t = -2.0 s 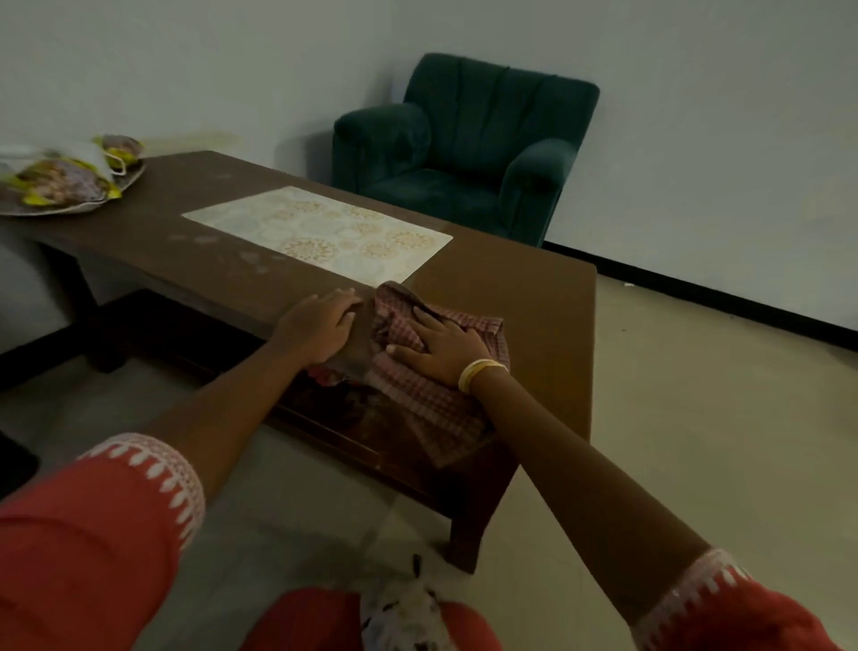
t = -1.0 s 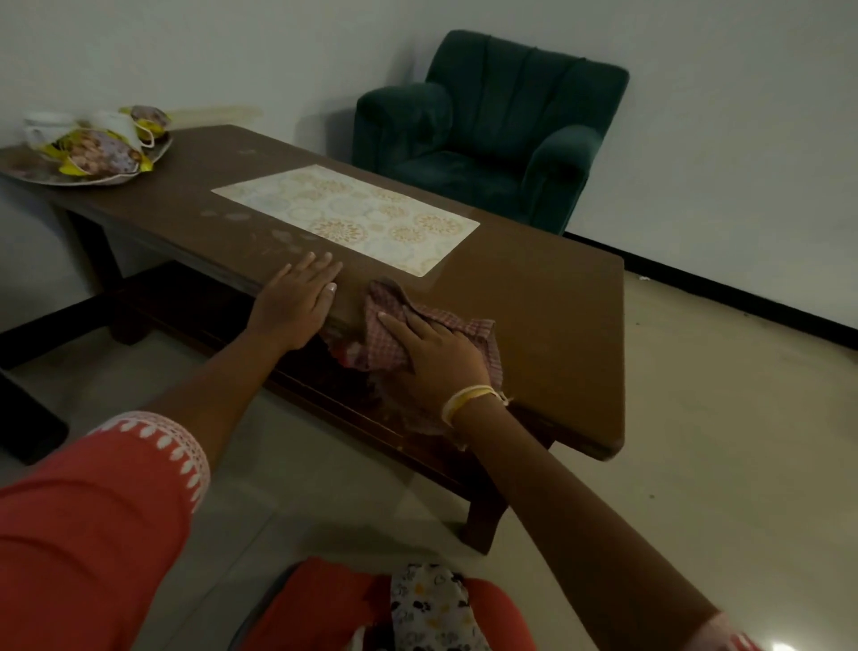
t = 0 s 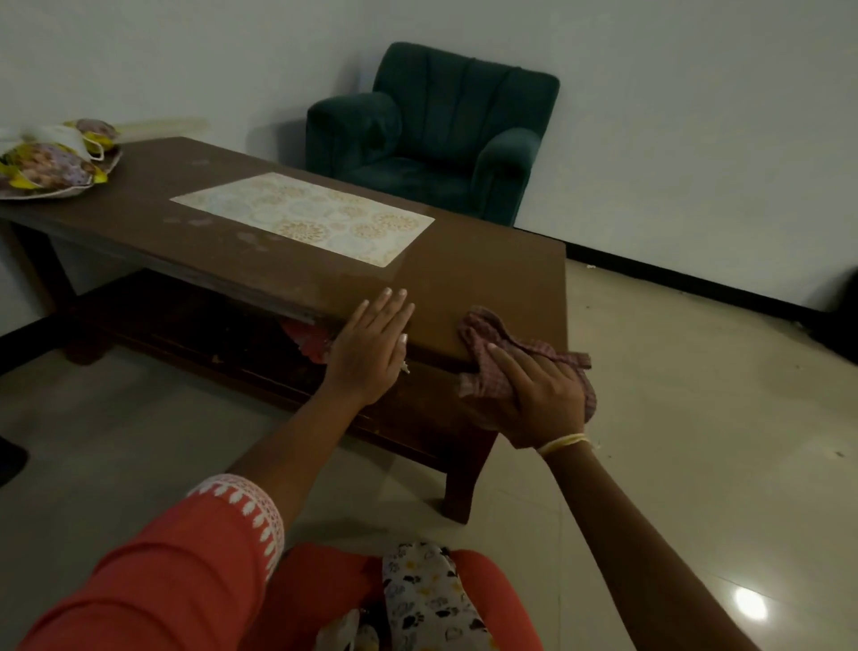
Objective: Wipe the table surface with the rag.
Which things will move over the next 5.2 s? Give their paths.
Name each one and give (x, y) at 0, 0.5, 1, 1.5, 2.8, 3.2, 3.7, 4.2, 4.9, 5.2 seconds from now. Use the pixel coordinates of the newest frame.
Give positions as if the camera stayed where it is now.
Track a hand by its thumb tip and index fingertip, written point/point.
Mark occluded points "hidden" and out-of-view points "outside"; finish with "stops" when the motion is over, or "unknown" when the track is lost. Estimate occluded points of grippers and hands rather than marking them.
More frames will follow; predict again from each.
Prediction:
red checkered rag: (520, 369) (527, 378) (523, 362) (519, 301) (441, 236) (417, 247) (415, 233) (388, 215) (389, 213) (435, 229)
left hand: (400, 334)/(405, 304) (402, 336)/(409, 305) (401, 337)/(413, 302) (388, 265)/(392, 248) (374, 213)/(378, 200) stops
right hand: (488, 390)/(500, 346) (541, 357)/(544, 343) (535, 333)/(571, 335) (508, 277)/(553, 279) (417, 218)/(427, 209) (394, 236)/(392, 222) (397, 207)/(406, 205) (383, 192)/(395, 211) (380, 194)/(394, 202) (423, 205)/(436, 218)

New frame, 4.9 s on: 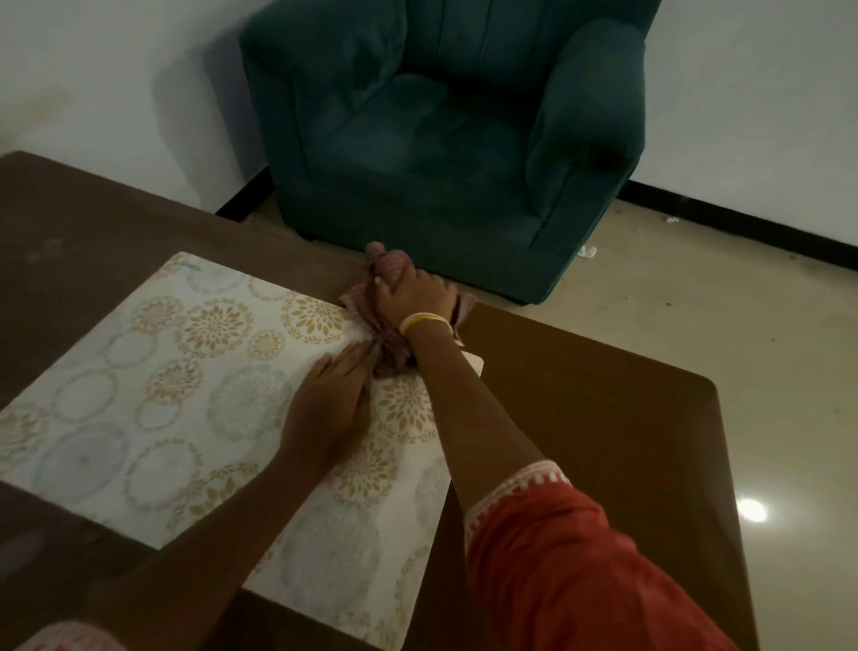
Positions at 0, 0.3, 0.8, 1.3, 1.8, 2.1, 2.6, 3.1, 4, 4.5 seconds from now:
red checkered rag: (399, 309) (482, 346) (549, 354) (378, 301) (406, 346) (365, 504) outside outside outside outside
left hand: (365, 381)/(374, 341) (363, 379)/(374, 341) (366, 378)/(374, 341) (365, 378)/(372, 341) (312, 401)/(335, 374) (216, 604)/(251, 557) outside outside outside outside
right hand: (382, 282)/(407, 277) (461, 307)/(482, 311) (523, 319)/(559, 327) (352, 284)/(375, 261) (370, 330)/(402, 299) (298, 512)/(331, 441) outside outside outside outside

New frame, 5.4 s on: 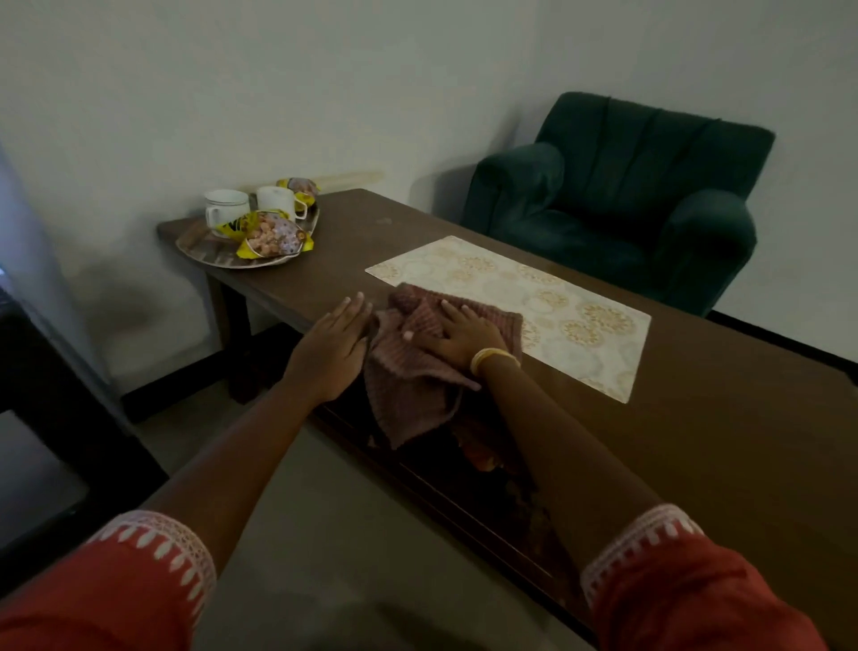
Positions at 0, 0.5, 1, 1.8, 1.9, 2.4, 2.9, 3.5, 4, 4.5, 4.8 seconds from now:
red checkered rag: (432, 356) (448, 291) (449, 381) (433, 380) (378, 365) (408, 381) (373, 364) (576, 514) (508, 418) (510, 290) (513, 276)
left hand: (363, 335)/(366, 298) (354, 327)/(359, 288) (363, 336)/(357, 290) (310, 312)/(308, 282) (305, 313)/(305, 285) (300, 311)/(307, 292) (301, 312)/(303, 289) (376, 413)/(355, 363) (440, 326)/(434, 297) (460, 247)/(458, 242) (462, 246)/(462, 240)
right hand: (412, 332)/(436, 304) (429, 278)/(460, 267) (431, 389)/(429, 345) (382, 380)/(409, 343) (351, 349)/(374, 326) (372, 377)/(390, 336) (349, 366)/(348, 319) (565, 509)/(540, 437) (487, 383)/(487, 346) (507, 267)/(512, 256) (529, 252)/(540, 272)

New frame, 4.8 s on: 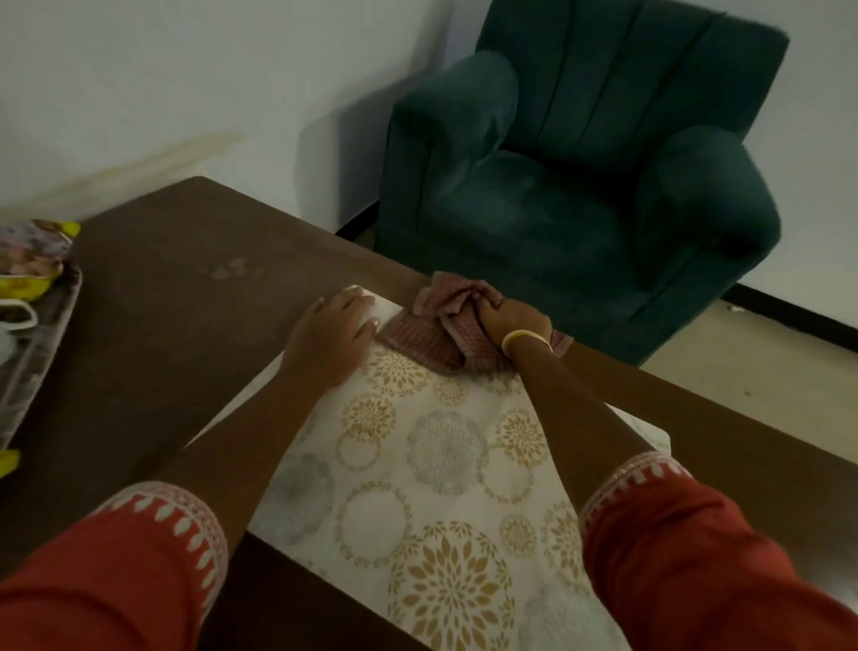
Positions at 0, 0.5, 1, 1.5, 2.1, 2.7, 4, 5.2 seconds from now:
red checkered rag: (459, 329) (429, 299) (512, 352) (359, 417) (383, 302) (358, 332) outside outside
left hand: (370, 319)/(371, 297) (359, 319)/(367, 289) (355, 321)/(365, 291) (335, 305)/(350, 295) (301, 319)/(323, 286) (299, 315)/(319, 293) outside outside
right hand: (480, 297)/(497, 315) (444, 271)/(442, 273) (528, 312)/(545, 338) (327, 402)/(354, 354) (382, 277)/(406, 267) (337, 302)/(360, 277) outside/(42, 612) outside

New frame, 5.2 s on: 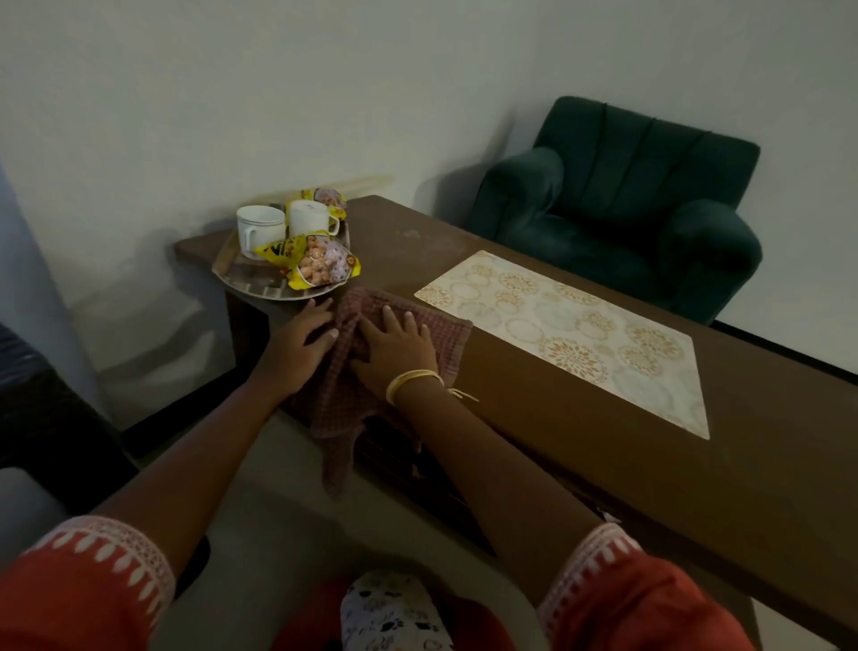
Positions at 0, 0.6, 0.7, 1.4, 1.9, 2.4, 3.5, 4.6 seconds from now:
red checkered rag: (375, 373) (484, 462) (507, 477) (546, 428) (695, 547) (712, 534) (768, 409) outside
left hand: (335, 329)/(332, 310) (424, 404)/(430, 369) (440, 406)/(450, 379) (545, 410)/(553, 374) (680, 535)/(701, 485) (719, 489)/(722, 450) (802, 382)/(800, 367) outside
right hand: (352, 359)/(359, 317) (488, 448)/(469, 395) (502, 433)/(485, 390) (550, 392)/(555, 363) (702, 521)/(713, 476) (720, 471)/(730, 442) (809, 371)/(815, 367) outside

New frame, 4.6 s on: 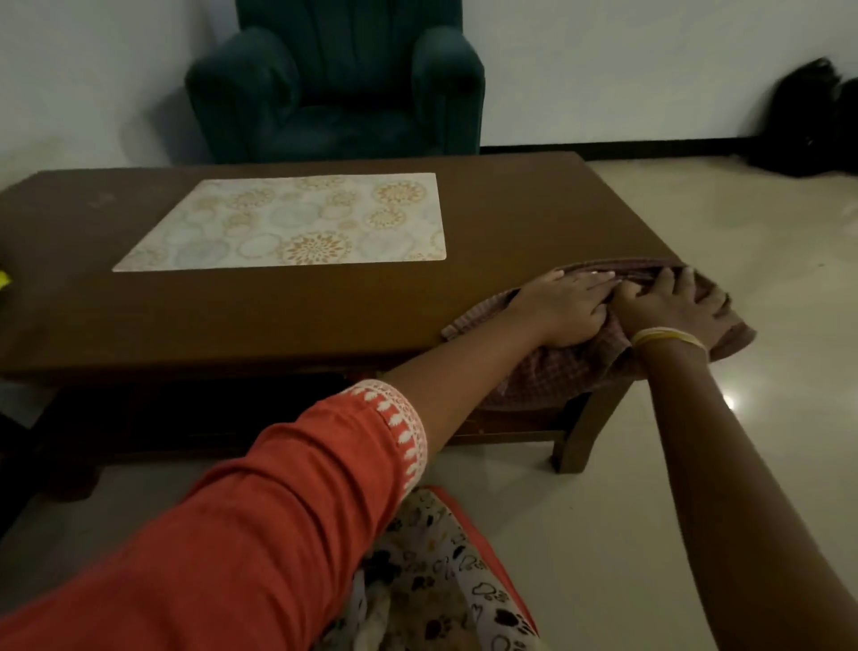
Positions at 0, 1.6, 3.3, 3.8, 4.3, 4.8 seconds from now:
red checkered rag: (597, 336) (186, 326) (141, 305) (141, 305) (141, 305) (155, 316)
metal tray with cups and snack packets: (4, 279) (4, 279) (166, 205) (414, 200) (464, 227) (472, 219)
left hand: (600, 305)/(609, 281) (110, 255)/(149, 249) unknown
right hand: (631, 290)/(670, 276) (141, 254)/(149, 229) (154, 155)/(146, 160) (441, 166)/(442, 175) (502, 191)/(503, 208) (160, 218)/(156, 194)

